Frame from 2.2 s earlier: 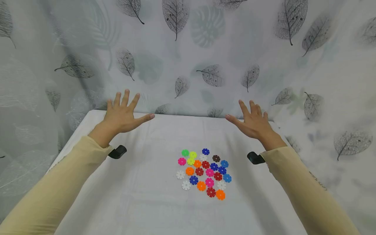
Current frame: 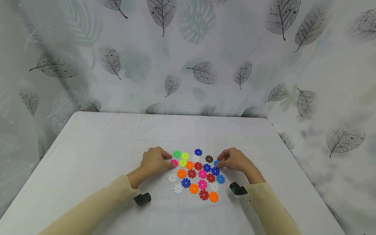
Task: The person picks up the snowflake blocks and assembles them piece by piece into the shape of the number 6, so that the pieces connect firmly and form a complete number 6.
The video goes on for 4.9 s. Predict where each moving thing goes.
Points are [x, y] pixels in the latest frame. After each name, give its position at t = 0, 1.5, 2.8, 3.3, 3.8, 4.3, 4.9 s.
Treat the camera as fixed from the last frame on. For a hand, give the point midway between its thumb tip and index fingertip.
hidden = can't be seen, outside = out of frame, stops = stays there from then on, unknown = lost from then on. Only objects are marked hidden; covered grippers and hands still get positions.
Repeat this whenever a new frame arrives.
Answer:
pink snowflake block: [175, 163] [177, 164] [178, 164] [177, 168] [175, 172] [170, 169] [169, 166]
light blue snowflake block: [217, 163] [192, 160] [182, 158] [182, 162] [179, 166] [175, 161] [171, 158]
left hand: [175, 162] [178, 164] [180, 162] [182, 164] [183, 166] [178, 162] [173, 159]
right hand: [219, 163] [196, 161] [187, 157] [187, 160] [191, 154] [218, 133] [214, 152]

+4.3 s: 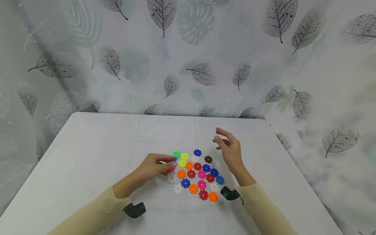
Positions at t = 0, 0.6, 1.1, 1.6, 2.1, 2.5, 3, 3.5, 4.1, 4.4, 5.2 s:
brown snowflake block: [208, 159] [208, 159] [208, 158] [200, 155] [185, 155] [182, 157] [179, 158] [176, 157] [177, 157] [176, 157] [173, 155]
right hand: [217, 133] [213, 152] [210, 159] [203, 156] [189, 155] [186, 156] [183, 157] [180, 155] [181, 156] [188, 149] [212, 143]

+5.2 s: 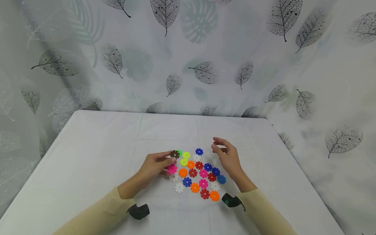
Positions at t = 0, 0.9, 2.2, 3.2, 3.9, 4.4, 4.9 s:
brown snowflake block: [175, 154] [176, 156] [180, 160] [182, 160] [181, 159] [181, 160] [181, 162]
pink snowflake block: [203, 173] [204, 173] [190, 157] [190, 155] [189, 155] [186, 157] [186, 158]
right hand: [214, 142] [206, 171] [193, 157] [193, 155] [191, 156] [189, 158] [189, 159]

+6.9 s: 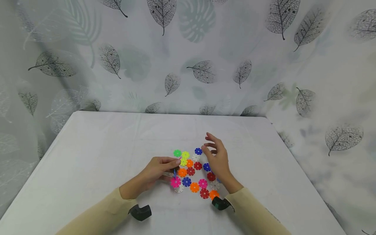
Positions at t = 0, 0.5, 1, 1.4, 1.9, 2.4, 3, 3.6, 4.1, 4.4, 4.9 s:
red snowflake block: [198, 166] [198, 166] [198, 166] [198, 166] [194, 163] [189, 158] [186, 159] [184, 159] [184, 161] [185, 161] [182, 159]
right hand: [206, 140] [205, 150] [200, 165] [200, 166] [197, 162] [191, 158] [189, 158] [186, 158] [187, 160] [190, 156] [212, 145]

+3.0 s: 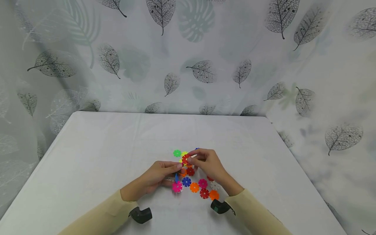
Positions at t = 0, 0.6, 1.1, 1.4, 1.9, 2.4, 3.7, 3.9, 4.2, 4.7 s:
dark blue snowflake block: [207, 166] [207, 166] [207, 166] [207, 166] [207, 166] [207, 166] [200, 164] [196, 161] [194, 159] [193, 159]
left hand: [184, 167] [183, 165] [185, 166] [185, 162] [183, 160] [181, 158] [183, 161] stops
right hand: [189, 158] [186, 158] [187, 160] [190, 156] [212, 145] [217, 153] [202, 165] [199, 162] [197, 160] [196, 161]

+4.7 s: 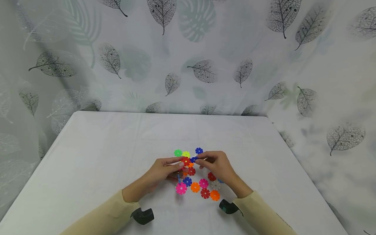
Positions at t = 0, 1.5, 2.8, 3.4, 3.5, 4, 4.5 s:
pink snowflake block: [182, 188] [183, 198] [187, 196] [190, 195] [190, 195] [192, 196] [194, 197]
light blue snowflake block: [179, 179] [179, 191] [182, 191] [185, 190] [184, 190] [186, 191] [187, 191]
brown snowflake block: [180, 174] [176, 183] [177, 185] [179, 185] [179, 185] [180, 186] [181, 186]
red snowflake block: [186, 161] [182, 170] stops
dark blue snowflake block: [194, 159] [191, 165] [185, 165] stops
light blue snowflake block: [221, 181] [221, 181] [221, 181] [221, 181] [221, 181] [221, 178] [210, 170]
right hand: [197, 160] [192, 167] [218, 156] [221, 169] [222, 171] [224, 179] [212, 169]

